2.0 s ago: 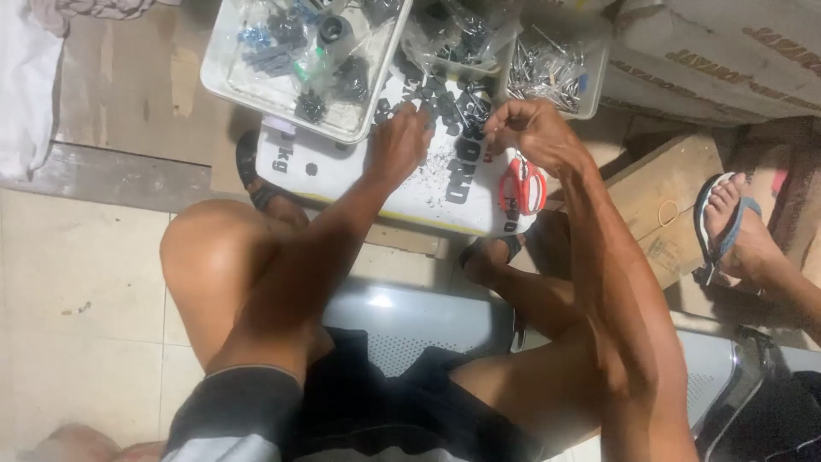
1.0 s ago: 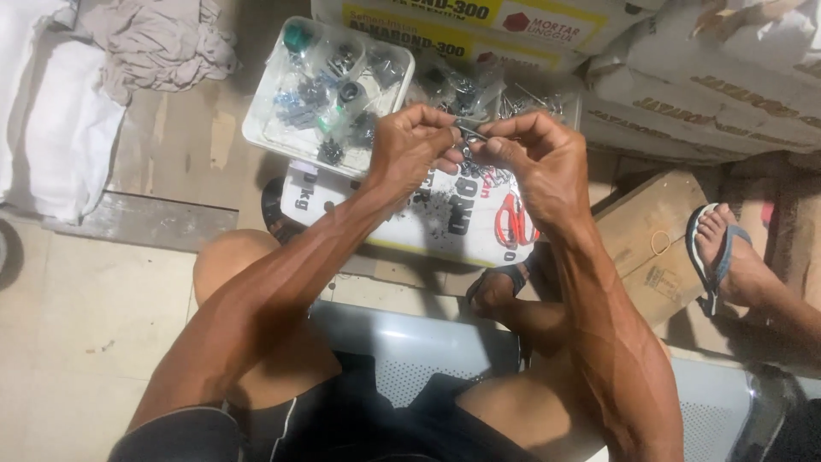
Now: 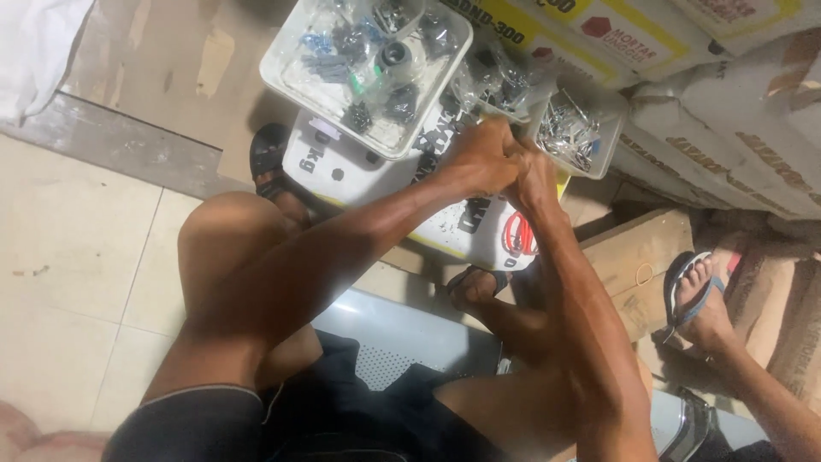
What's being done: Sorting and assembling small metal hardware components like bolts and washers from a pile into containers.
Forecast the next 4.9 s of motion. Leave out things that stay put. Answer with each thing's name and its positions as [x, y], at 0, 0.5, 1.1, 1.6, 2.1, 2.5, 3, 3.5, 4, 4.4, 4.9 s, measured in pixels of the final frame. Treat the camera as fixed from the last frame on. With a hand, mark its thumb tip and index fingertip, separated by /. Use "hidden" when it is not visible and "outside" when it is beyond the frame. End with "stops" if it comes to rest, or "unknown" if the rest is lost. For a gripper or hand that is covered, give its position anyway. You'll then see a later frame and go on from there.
silver rivet: hidden hidden hidden hidden [585, 175] [545, 151] [553, 151] hidden hidden hidden hidden
small black washer: hidden hidden hidden [495, 182] [530, 174] [531, 130] [553, 151] hidden hidden hidden hidden
left hand: [522, 165]/[515, 162] [496, 162]/[495, 167] [499, 171]/[499, 175] [478, 198]/[480, 196] [523, 180]/[528, 175] [525, 139]/[528, 130] [544, 156]/[552, 148] [490, 148]/[496, 143] [464, 145]/[469, 148] [446, 166]/[447, 165] [447, 170]/[450, 169]
right hand: [500, 167]/[499, 157] [513, 185]/[506, 186] [516, 187]/[514, 184] [546, 184]/[540, 182] [585, 197]/[583, 173] [562, 174]/[553, 152] [563, 156]/[561, 144] [495, 164]/[496, 159] [512, 200]/[509, 191] [518, 215]/[510, 199] [539, 198]/[535, 195]

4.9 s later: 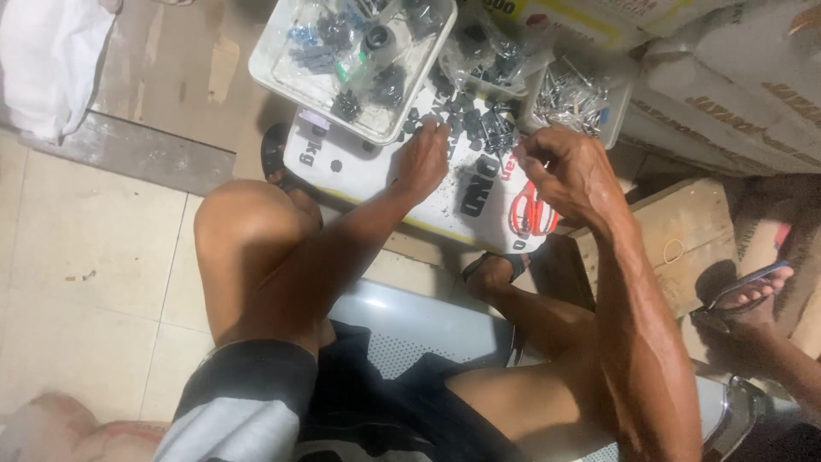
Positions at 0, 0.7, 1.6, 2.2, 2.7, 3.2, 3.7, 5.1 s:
silver rivet: [517, 145] [517, 113] [499, 110] hidden hidden hidden hidden hidden
left hand: [438, 146]/[442, 145] [489, 109]/[490, 94] [486, 112]/[502, 111] [459, 149]/[462, 151] [457, 159]/[463, 165] [460, 155]/[465, 158] [472, 150]/[474, 151] [506, 116]/[509, 128]
right hand: [526, 163]/[522, 160] [531, 134]/[530, 115] [506, 110]/[506, 104] [522, 149]/[523, 151] [529, 165]/[534, 159] [522, 167]/[518, 165] [519, 185]/[515, 179] [516, 124]/[515, 138]

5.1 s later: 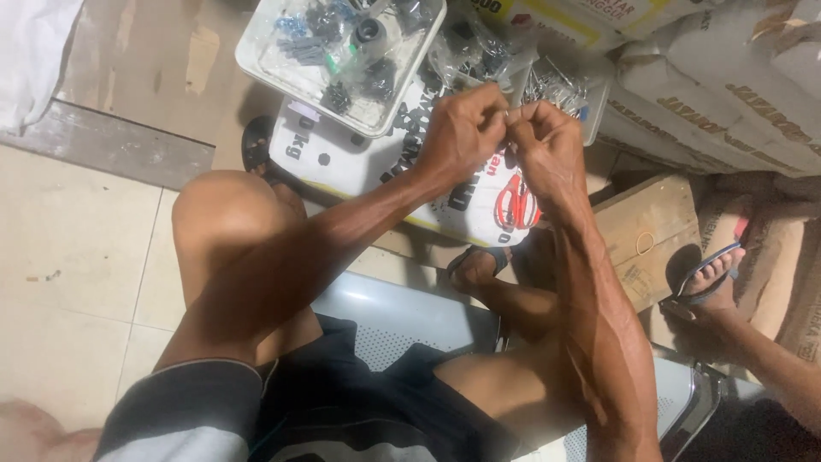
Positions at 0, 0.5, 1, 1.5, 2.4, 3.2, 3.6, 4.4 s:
silver rivet: hidden hidden hidden hidden [510, 136] [521, 130] [531, 122] [542, 136]
left hand: [501, 110]/[504, 122] [505, 116]/[499, 121] [435, 171]/[427, 167] [430, 139]/[434, 136] [457, 121]/[460, 124] [458, 129]/[458, 132] [441, 128]/[442, 134] [433, 136]/[433, 137]
right hand: [510, 118]/[510, 131] [497, 112]/[506, 114] [471, 162]/[476, 156] [502, 163]/[502, 159] [518, 148]/[520, 146] [533, 134]/[548, 119] [530, 135]/[537, 108] [547, 144]/[552, 134]

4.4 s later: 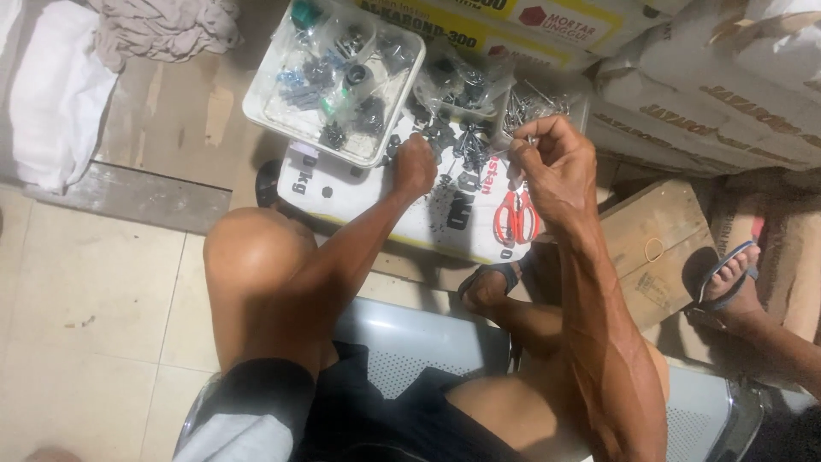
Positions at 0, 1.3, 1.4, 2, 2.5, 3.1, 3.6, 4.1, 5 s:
silver rivet: [512, 139] [476, 111] [471, 109] hidden hidden hidden hidden hidden hidden
silver rivet: hidden hidden hidden hidden hidden [490, 151] [538, 138] [481, 137] [481, 125]
small black washer: hidden hidden hidden hidden hidden hidden hidden [460, 123] [480, 125]
left hand: [427, 158]/[428, 158] [473, 112]/[481, 110] [468, 106]/[476, 104] [464, 148]/[461, 149] [478, 121]/[470, 126] [441, 153]/[441, 151] [436, 156]/[432, 163] [452, 130]/[456, 123] [473, 123]/[480, 133]
right hand: [517, 146]/[520, 136] [477, 124]/[473, 111] [472, 117]/[463, 101] [479, 167]/[473, 144] [492, 174]/[492, 170] [491, 164]/[490, 153] [553, 148]/[547, 139] [502, 142]/[494, 136] [484, 129]/[486, 121]

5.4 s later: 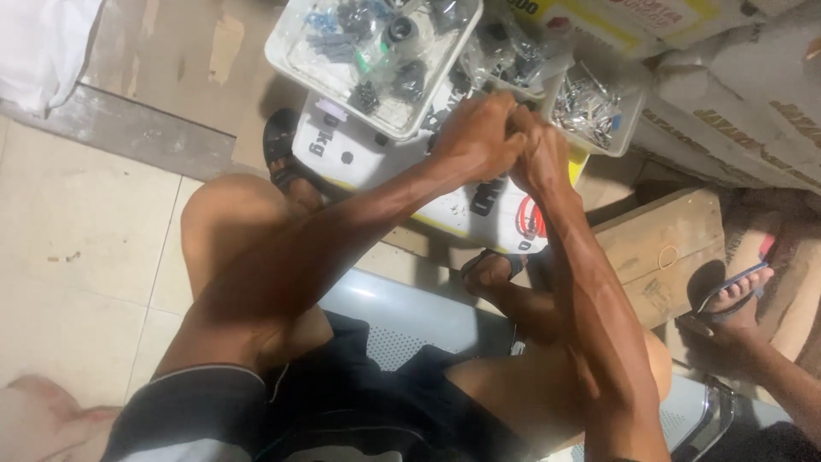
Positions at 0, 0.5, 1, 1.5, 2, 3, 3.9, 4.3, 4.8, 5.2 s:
silver rivet: hidden hidden hidden [580, 162] [560, 128] [562, 108] hidden hidden hidden hidden
small black washer: hidden hidden hidden hidden [548, 118] [562, 110] hidden hidden hidden hidden
left hand: [522, 140]/[514, 124] [486, 139]/[488, 135] [471, 136]/[474, 130] [473, 130]/[471, 134] [543, 120]/[543, 110] [548, 104]/[555, 109] [522, 111]/[518, 109] [485, 135]/[483, 136] [466, 134]/[467, 131] [460, 125]/[462, 125]
right hand: [508, 139]/[509, 130] [515, 168]/[520, 167] [527, 176]/[529, 175] [586, 169]/[586, 161] [586, 138]/[578, 128] [567, 116]/[565, 98] [537, 150]/[536, 147] [532, 163]/[535, 153] [557, 173]/[558, 162] [567, 177]/[559, 164]

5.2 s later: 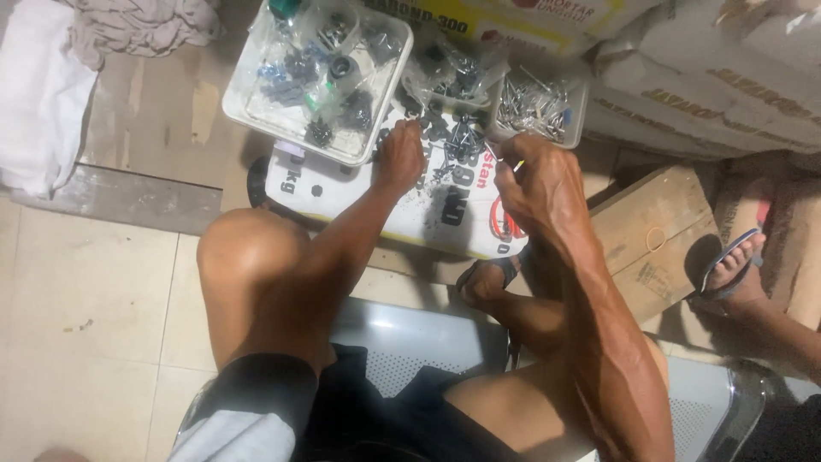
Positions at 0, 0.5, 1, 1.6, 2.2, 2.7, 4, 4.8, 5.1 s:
silver rivet: [491, 150] [477, 145] [467, 123] [469, 126] [481, 116] hidden [477, 116] [482, 113] [481, 128]
small black washer: hidden [448, 129] [462, 110] [468, 126] [470, 117] hidden [486, 118] [494, 109] [490, 124]
left hand: [411, 139]/[414, 139] [445, 127]/[451, 121] [456, 105]/[461, 100] [460, 129]/[473, 127] [463, 104]/[471, 118] [444, 120]/[442, 109] [463, 119]/[473, 123] [459, 104]/[466, 116] [451, 122]/[457, 135]
right hand: [499, 167]/[491, 156] [490, 166]/[484, 162] [481, 136]/[473, 137] [478, 134]/[471, 136] [459, 127]/[464, 107] [463, 149]/[477, 146] [494, 119]/[493, 112] [492, 114]/[500, 101] [489, 134]/[491, 126]

